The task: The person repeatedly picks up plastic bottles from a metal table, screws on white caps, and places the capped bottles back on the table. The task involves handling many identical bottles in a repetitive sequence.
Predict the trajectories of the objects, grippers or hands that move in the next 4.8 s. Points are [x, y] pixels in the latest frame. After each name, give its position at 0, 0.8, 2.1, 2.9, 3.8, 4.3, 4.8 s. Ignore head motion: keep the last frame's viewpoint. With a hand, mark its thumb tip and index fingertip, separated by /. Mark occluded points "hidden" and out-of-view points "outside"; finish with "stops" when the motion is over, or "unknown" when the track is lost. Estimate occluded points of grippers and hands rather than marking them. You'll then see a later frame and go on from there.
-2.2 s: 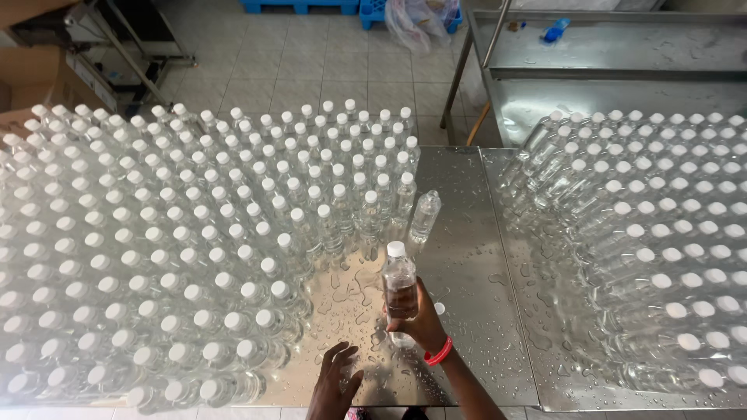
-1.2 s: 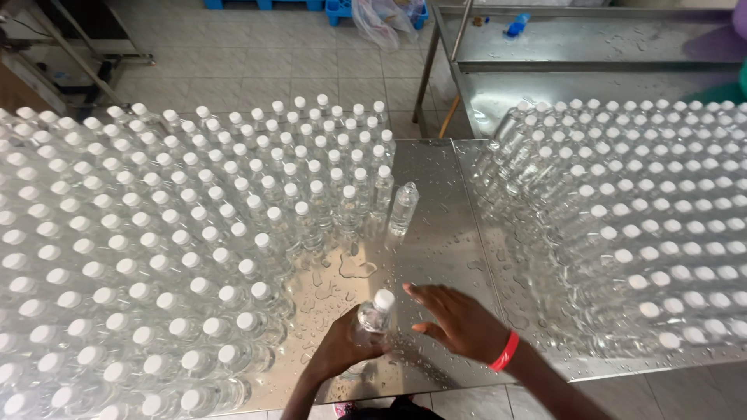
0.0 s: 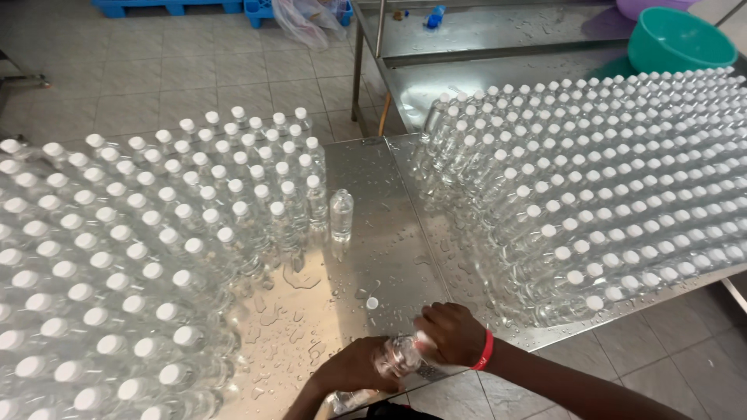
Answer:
clear plastic bottle with white cap: [391, 362] [452, 251] hidden hidden hidden hidden hidden
clear plastic bottle with white cap: [282, 229] [282, 229] [283, 231] [331, 320] [317, 321] stops
left hand: [398, 396]/[399, 372] [458, 296]/[432, 246] outside outside/[274, 404] [322, 361]/[297, 324] [311, 357]/[285, 326] [335, 347]/[298, 322]
right hand: [415, 349]/[422, 335] [465, 238]/[465, 246] [266, 239]/[298, 216] [326, 325]/[328, 324] [317, 364]/[324, 319] [314, 323]/[316, 307] [315, 353]/[324, 310]

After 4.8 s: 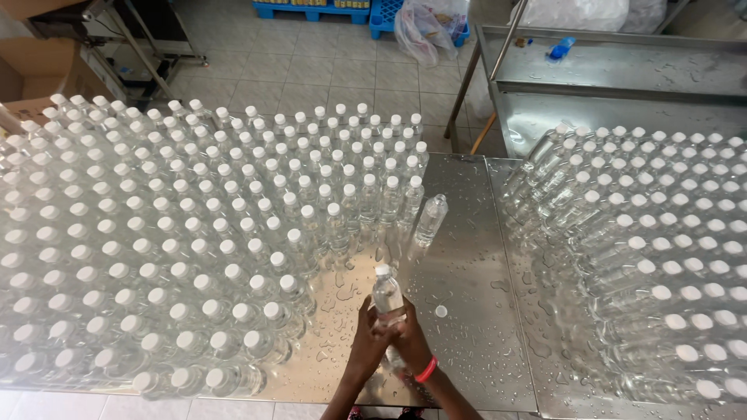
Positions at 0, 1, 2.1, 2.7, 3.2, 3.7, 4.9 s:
clear plastic bottle with white cap: [389, 306] [429, 331] [471, 348] [566, 255] hidden hidden hidden
clear plastic bottle with white cap: [337, 230] [337, 230] [337, 230] [337, 230] [337, 230] [338, 230] [392, 312]
left hand: [403, 335]/[372, 303] [431, 368]/[432, 331] [460, 370]/[495, 346] [480, 327]/[465, 285] [387, 382]/[361, 363] [350, 412]/[323, 387] [368, 371]/[359, 352]
right hand: [380, 336]/[396, 300] [446, 336]/[457, 319] [506, 374]/[521, 391] [575, 243]/[575, 238] [515, 246]/[523, 234] [324, 236]/[349, 219] [391, 322]/[390, 307]

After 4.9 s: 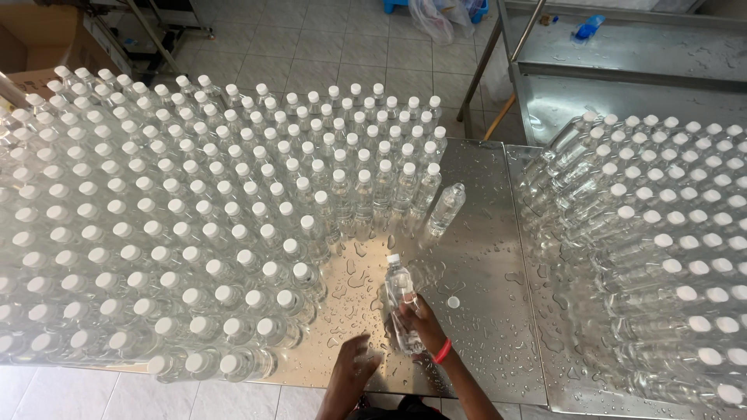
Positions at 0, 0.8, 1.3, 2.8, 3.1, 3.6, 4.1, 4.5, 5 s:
clear plastic bottle with white cap: [404, 303] [414, 300] [415, 333] [460, 368] [464, 333] [577, 284] hidden hidden hidden
clear plastic bottle with white cap: [310, 287] [310, 287] [310, 287] [310, 287] [310, 287] [310, 287] [310, 287] [310, 287] [331, 284]
left hand: [379, 362]/[370, 342] [446, 335]/[419, 299] [430, 366]/[417, 330] [452, 405]/[458, 380] [459, 355]/[484, 327] [537, 333]/[532, 280] [411, 354]/[389, 336] [373, 389]/[347, 368] [339, 415]/[317, 392]
right hand: [403, 313]/[401, 298] [399, 329]/[416, 295] [444, 340]/[427, 316] [498, 351]/[501, 367] [503, 341]/[517, 366] [593, 272]/[595, 282] [614, 242]/[626, 230] [462, 275]/[464, 260] [319, 307]/[326, 275]

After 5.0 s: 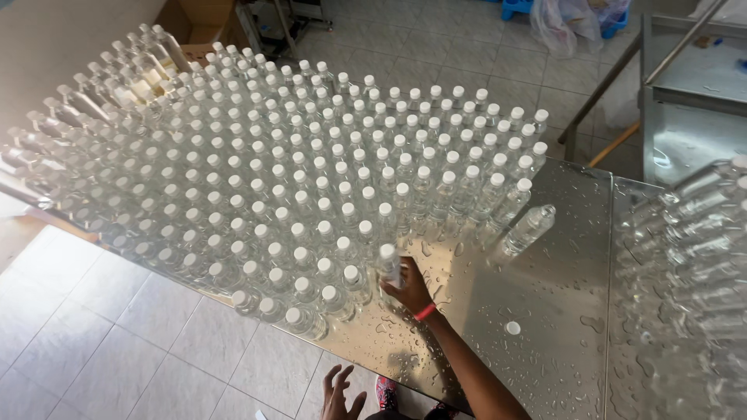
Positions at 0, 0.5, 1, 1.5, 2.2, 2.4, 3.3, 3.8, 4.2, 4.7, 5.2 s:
clear plastic bottle with white cap: [391, 270] [448, 304] [453, 294] [453, 317] [463, 349] [469, 359] [498, 355] [518, 361] [512, 377] [560, 367] [746, 367]
left hand: [371, 395]/[355, 366] [378, 366]/[373, 340] [446, 337]/[425, 295] [471, 346]/[457, 307] [461, 380]/[465, 340] [464, 388]/[467, 361] [488, 387]/[489, 354] [503, 394]/[507, 362] [514, 411]/[526, 391] [569, 405]/[576, 361] [489, 368]/[483, 325]
right hand: [375, 288]/[388, 261] [443, 295]/[445, 295] [431, 316]/[456, 291] [487, 345]/[491, 304] [481, 372]/[499, 355] [480, 374]/[505, 373] [516, 344]/[531, 367] [537, 350]/[553, 380] [564, 370]/[569, 394] [600, 388]/[599, 387] [743, 345]/outside

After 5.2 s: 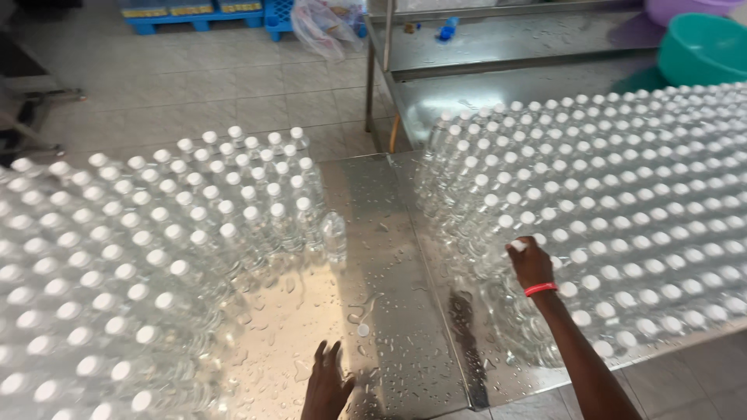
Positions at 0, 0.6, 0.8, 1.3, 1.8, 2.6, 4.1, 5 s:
clear plastic bottle with white cap: [177, 339] [177, 339] [189, 389] [294, 339] [292, 329] [309, 342] [337, 381] [385, 363]
left hand: [362, 379]/[342, 342] outside outside outside [282, 393]/[281, 375] [331, 367]/[316, 336] [343, 418]/[338, 371] [387, 376]/[407, 360]
right hand: [504, 248]/[516, 244] [236, 397]/[228, 359] outside/[175, 371] [292, 344]/[287, 339] [279, 354]/[294, 323] [337, 341]/[312, 324] [354, 371]/[369, 364] [426, 378]/[434, 405]

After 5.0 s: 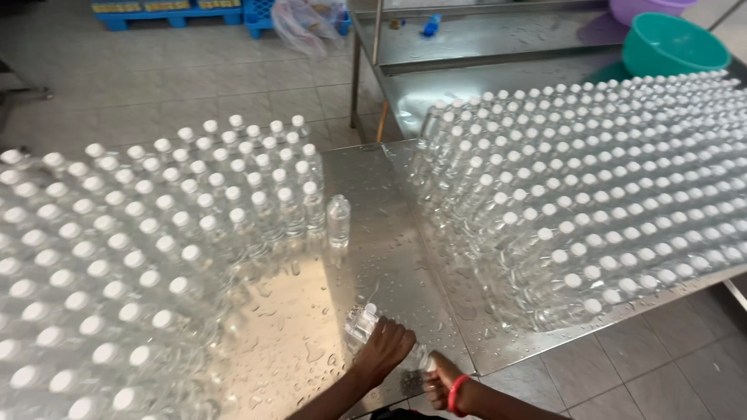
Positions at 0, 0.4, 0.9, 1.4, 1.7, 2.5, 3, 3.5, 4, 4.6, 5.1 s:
clear plastic bottle with white cap: [388, 342] [456, 347] [414, 330] [499, 274] hidden hidden hidden hidden hidden hidden hidden
clear plastic bottle with white cap: [173, 359] hidden hidden hidden hidden [192, 412] [311, 326] [310, 326] [313, 330] [306, 317] [283, 338]
left hand: [390, 355]/[409, 336] [448, 384]/[458, 351] [427, 349]/[437, 319] [412, 339]/[398, 304] [349, 381]/[330, 355] outside outside outside outside [295, 405]/[286, 385] [316, 356]/[290, 332]
right hand: [427, 355]/[436, 379] [460, 355]/[476, 343] [460, 323]/[464, 344] [500, 262]/[510, 261] [501, 256]/[522, 236] outside/[185, 400] [296, 330]/[312, 324] [303, 335]/[306, 335] [307, 337]/[308, 340] [307, 364]/[298, 317] [310, 383]/[296, 338]

